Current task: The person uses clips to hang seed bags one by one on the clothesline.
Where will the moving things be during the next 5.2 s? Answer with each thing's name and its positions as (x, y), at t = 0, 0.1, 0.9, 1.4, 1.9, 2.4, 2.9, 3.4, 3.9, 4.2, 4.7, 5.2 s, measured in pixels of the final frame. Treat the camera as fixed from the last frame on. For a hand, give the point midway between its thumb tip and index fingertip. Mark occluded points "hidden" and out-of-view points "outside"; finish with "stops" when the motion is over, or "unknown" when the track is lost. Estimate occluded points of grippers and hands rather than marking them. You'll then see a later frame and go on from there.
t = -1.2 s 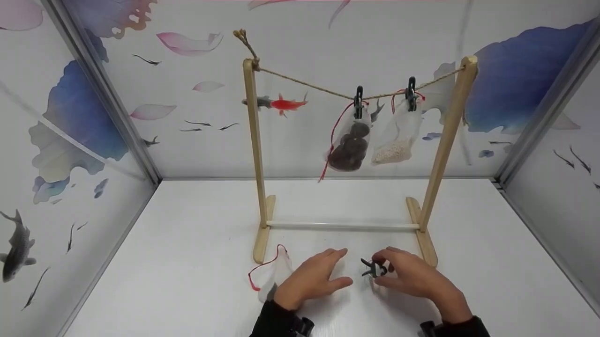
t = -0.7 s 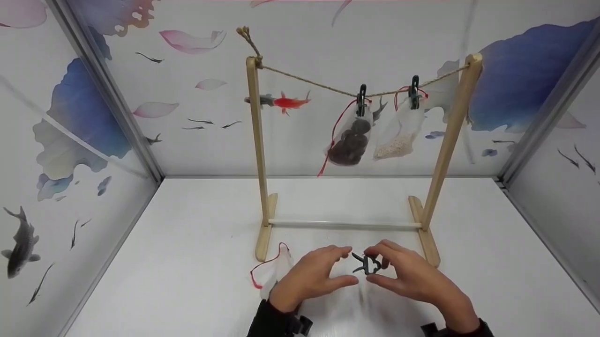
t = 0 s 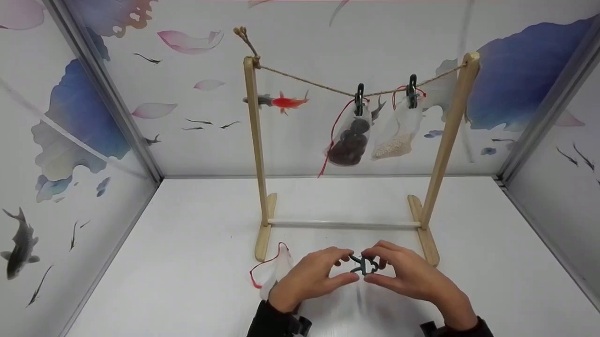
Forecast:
dark green spring clip: (365, 265) (365, 265) (364, 265) (362, 263) (359, 262) (355, 260) (332, 249) (289, 233) (281, 233) stops
white drawstring bag of fine black seeds: (278, 273) (278, 273) (278, 273) (278, 273) (278, 273) (278, 273) (278, 273) (278, 273) (278, 273) (271, 289) (271, 289) (276, 286)
left hand: (360, 265) (360, 265) (359, 266) (358, 264) (356, 261) (352, 260) (328, 244) (286, 232) (277, 232) stops
right hand: (366, 267) (366, 268) (366, 268) (364, 267) (362, 264) (362, 264) (356, 270) (331, 286) (303, 279) (302, 279) (303, 278) (303, 270)

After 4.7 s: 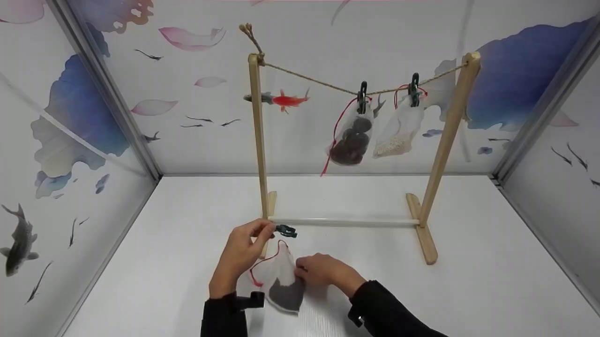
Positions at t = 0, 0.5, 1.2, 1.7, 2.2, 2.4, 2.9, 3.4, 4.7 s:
dark green spring clip: (285, 230) (285, 230) (285, 227) (291, 218) (283, 170) (283, 150) (282, 122) (285, 84) (298, 75)
white drawstring bag of fine black seeds: (284, 280) (290, 276) (294, 263) (319, 243) (324, 215) (327, 195) (331, 161) (313, 127) (300, 118)
left hand: (281, 230) (281, 230) (280, 227) (286, 217) (278, 171) (278, 152) (277, 123) (279, 87) (296, 77)
right hand: (304, 275) (304, 266) (305, 251) (315, 236) (321, 203) (326, 187) (338, 154) (327, 120) (316, 112)

